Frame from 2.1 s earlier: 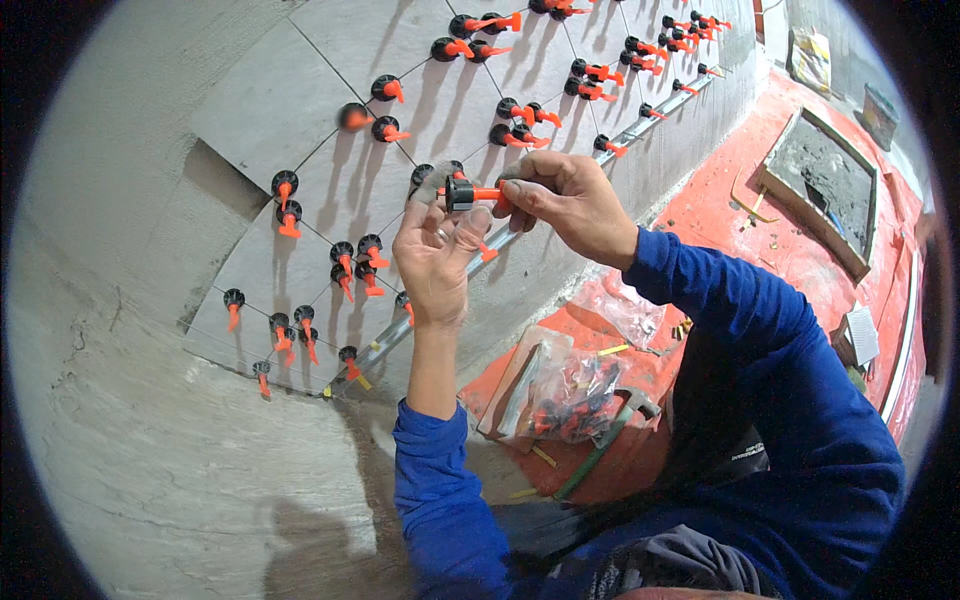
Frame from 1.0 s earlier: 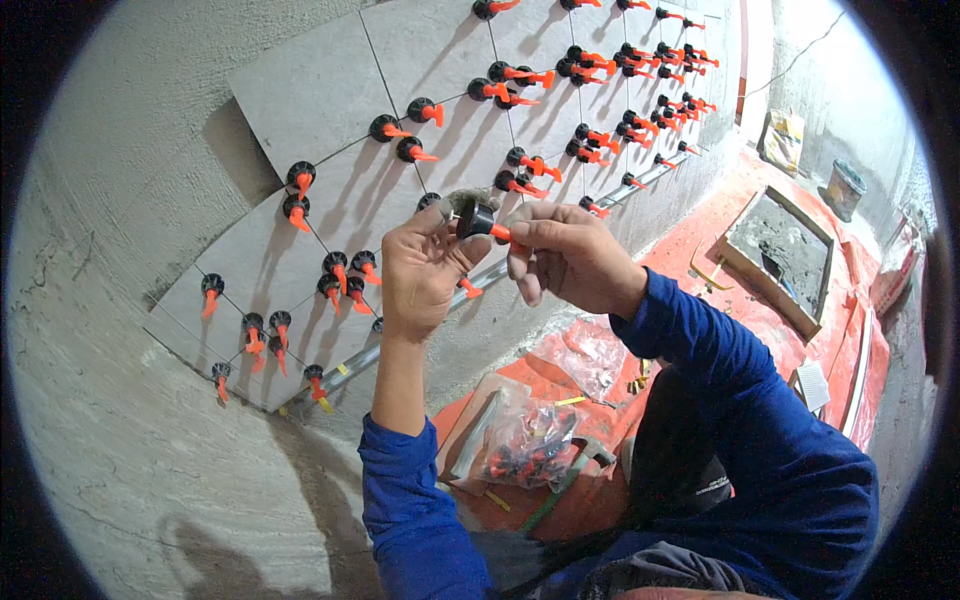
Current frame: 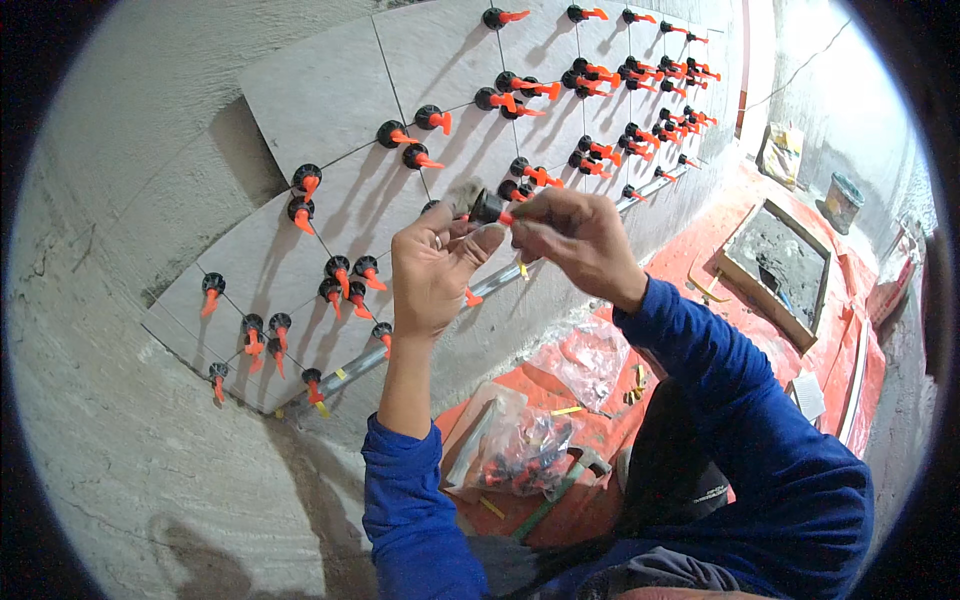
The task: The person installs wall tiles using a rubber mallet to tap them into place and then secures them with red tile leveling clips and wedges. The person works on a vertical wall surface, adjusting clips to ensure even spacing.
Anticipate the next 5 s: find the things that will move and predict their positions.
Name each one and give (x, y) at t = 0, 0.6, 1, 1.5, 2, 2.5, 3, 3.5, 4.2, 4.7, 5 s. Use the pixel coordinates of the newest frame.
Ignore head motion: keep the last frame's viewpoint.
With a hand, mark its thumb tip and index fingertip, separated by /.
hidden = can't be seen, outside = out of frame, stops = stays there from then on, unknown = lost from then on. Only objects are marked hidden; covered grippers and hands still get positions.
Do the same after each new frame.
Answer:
black and red tile leveling clip: (492, 210) (423, 102) (424, 100) (497, 120) (573, 326) (560, 330) (540, 162) (429, 105) (412, 106) (398, 113) (397, 113)
left hand: (496, 231)/(483, 195) (440, 202)/(421, 181) (433, 203)/(422, 186) (400, 212)/(388, 193) (393, 108)/(340, 113) (378, 122)/(329, 120) (362, 104)/(350, 141) (483, 268)/(456, 209) (469, 242)/(456, 204) (377, 133)/(373, 119) (373, 118)/(373, 97)
right hand: (516, 220)/(511, 221) (438, 99)/(444, 94) (441, 95)/(446, 89) (527, 136)/(531, 132) (602, 338)/(600, 322) (591, 340)/(591, 322) (568, 183)/(570, 172) (449, 97)/(451, 91) (426, 106)/(438, 98) (409, 116)/(414, 104) (409, 123)/(409, 107)

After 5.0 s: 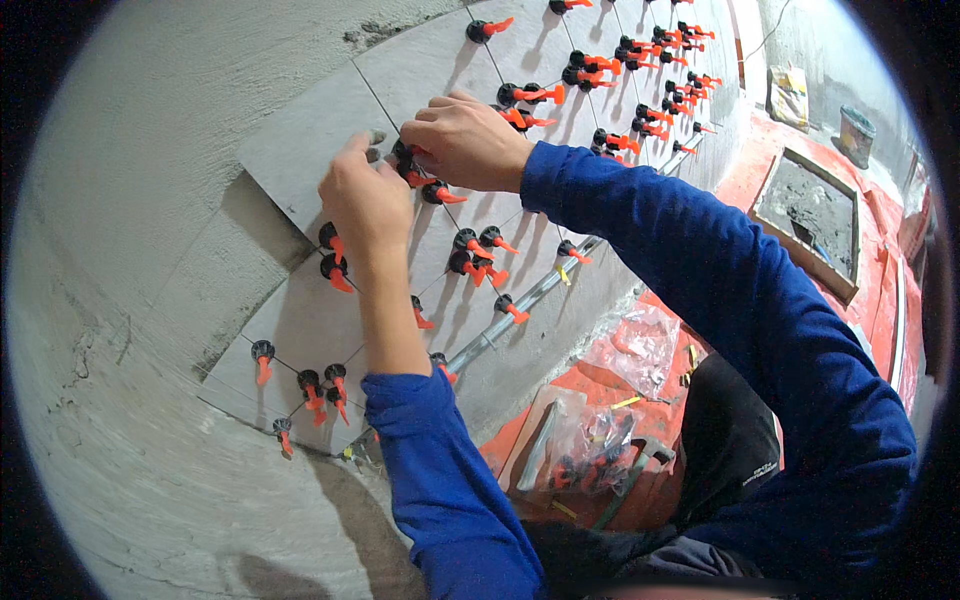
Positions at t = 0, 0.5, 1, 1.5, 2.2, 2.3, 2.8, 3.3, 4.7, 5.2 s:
left hand: (383, 163)/(377, 141) (384, 143)/(374, 139) (384, 148)/(380, 136) (396, 153)/(403, 131) (385, 140)/(400, 129) (386, 140)/(404, 128) (390, 142)/(407, 130) stops
right hand: (419, 158)/(416, 142) (410, 155)/(408, 143) (414, 161)/(415, 142) (424, 154)/(424, 146) (436, 138)/(409, 130) (435, 137)/(420, 121) (444, 156)/(409, 157) (421, 165)/(431, 135) (433, 154)/(409, 150) (416, 168)/(441, 138)

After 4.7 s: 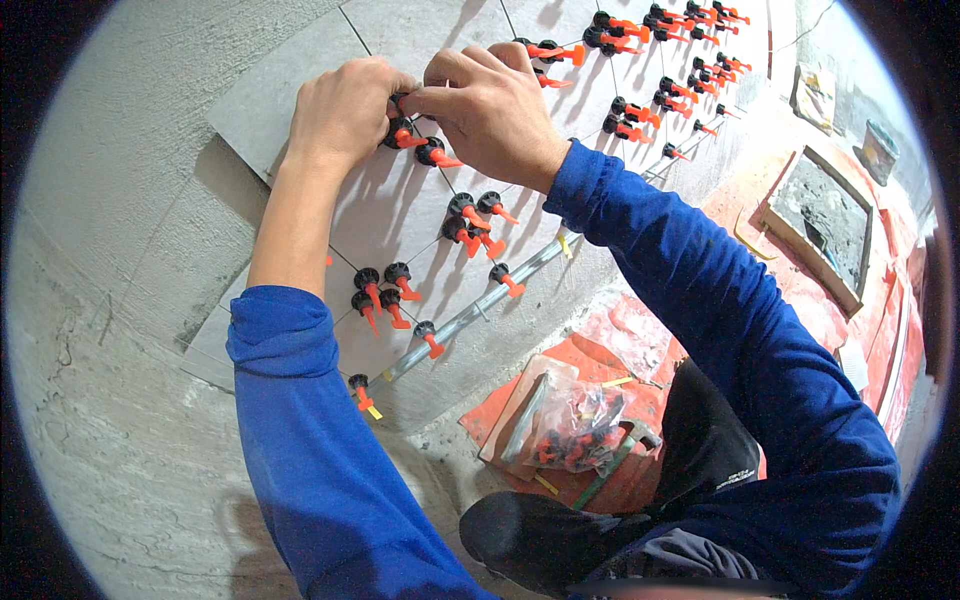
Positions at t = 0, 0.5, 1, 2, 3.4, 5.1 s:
left hand: (383, 99)/(409, 90) (382, 100)/(408, 89) (378, 98)/(408, 86) (377, 113)/(398, 80) (274, 234)/(274, 223) (251, 296)/(265, 314)
right hand: (428, 111)/(402, 106) (409, 125)/(439, 93) (426, 118)/(407, 92) (431, 125)/(419, 94) (553, 111)/(552, 94) (572, 445)/(572, 440)

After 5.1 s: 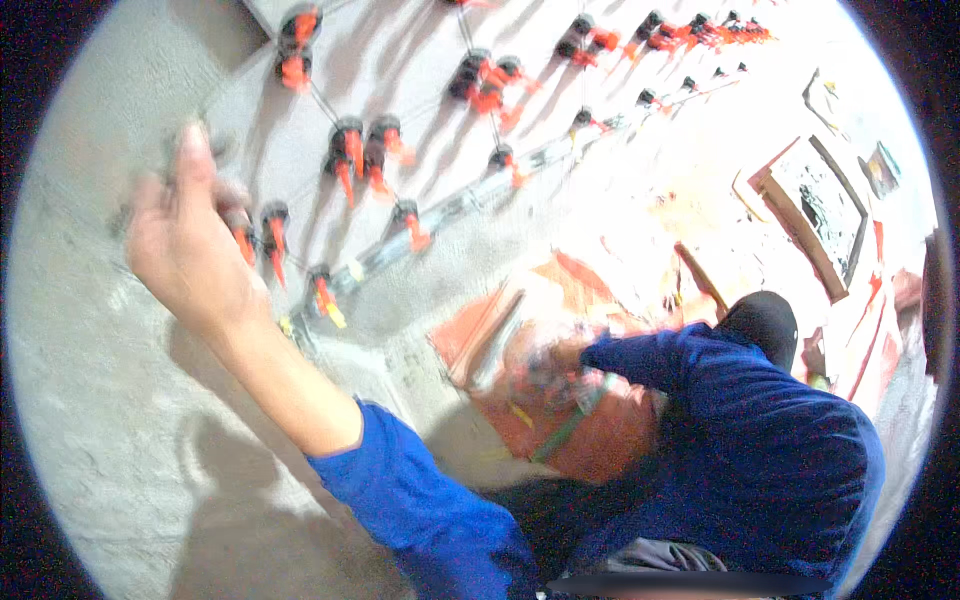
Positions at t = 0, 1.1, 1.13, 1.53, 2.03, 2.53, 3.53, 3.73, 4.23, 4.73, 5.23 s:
black and red tile leveling clip: hidden (530, 236) (526, 203) (609, 103) (598, 71) outside outside outside outside outside outside
left hand: (194, 126)/(209, 160) (319, 76)/(306, 65) (345, 72)/(325, 54) (657, 130)/(618, 80) (637, 98)/(582, 56) (476, 22)/(431, 17) (404, 11)/outside (392, 5)/outside (391, 8)/outside (403, 9)/(385, 20) (426, 15)/outside
right hand: (548, 373)/(548, 369) (552, 268)/(542, 247) (552, 233)/(537, 206) (629, 129)/(624, 92) (638, 97)/(634, 85) outside unknown

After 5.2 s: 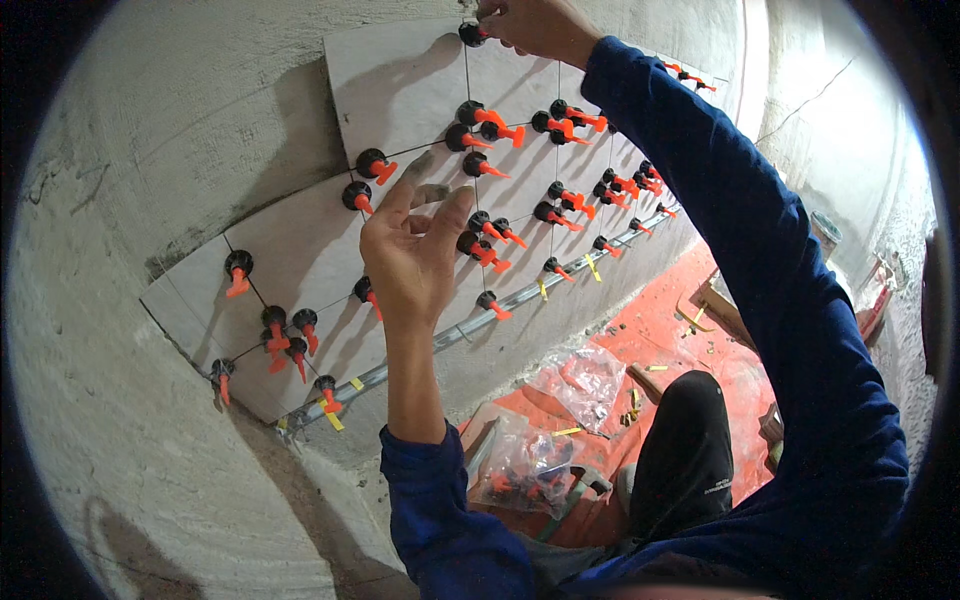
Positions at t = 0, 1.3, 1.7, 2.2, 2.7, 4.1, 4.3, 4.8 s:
black and red tile leveling clip: (474, 33) (453, 46) (446, 48) (447, 48) (440, 51) (453, 45) stops
left hand: (475, 192)/(437, 163) (439, 61)/(442, 40) (438, 62)/(437, 44) (429, 59)/(432, 44) (438, 61)/(436, 51) (434, 60)/(437, 38) (372, 76)/(363, 62) (325, 169)/(305, 187)
right hand: (488, 20)/(486, 20) (457, 54)/(471, 46) (475, 52)/(466, 48) (457, 58)/(479, 54) (472, 59)/(458, 43) (472, 57)/(470, 42) (500, 80)/(481, 60) (504, 99)/(485, 86)

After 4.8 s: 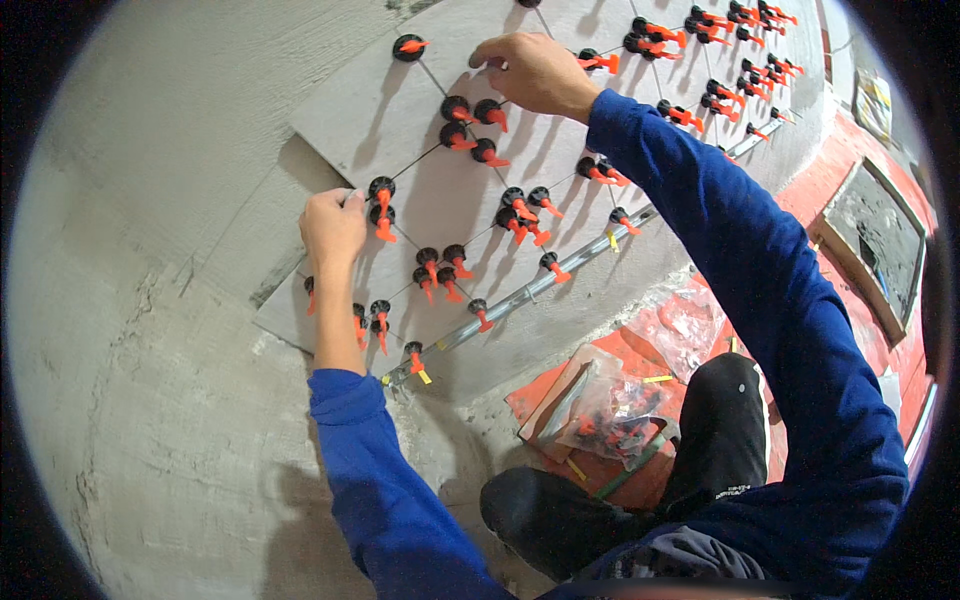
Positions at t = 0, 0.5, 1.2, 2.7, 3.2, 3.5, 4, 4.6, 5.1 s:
left hand: (358, 192)/(350, 209) (358, 187)/(347, 214) (359, 187)/(348, 202) (354, 112)/(298, 113) (387, 85)/(339, 63) (390, 72)/(359, 59) (406, 73)/(380, 59) (424, 52)/(396, 48) (412, 64)/(387, 50)
right hand: (496, 70)/(476, 61) (481, 63)/(462, 51) (439, 65)/(411, 35) (447, 59)/(428, 35) (453, 74)/(435, 49) (450, 68)/(430, 43) (436, 57)/(419, 39) (438, 39)/(407, 47) (446, 34)/(409, 16)

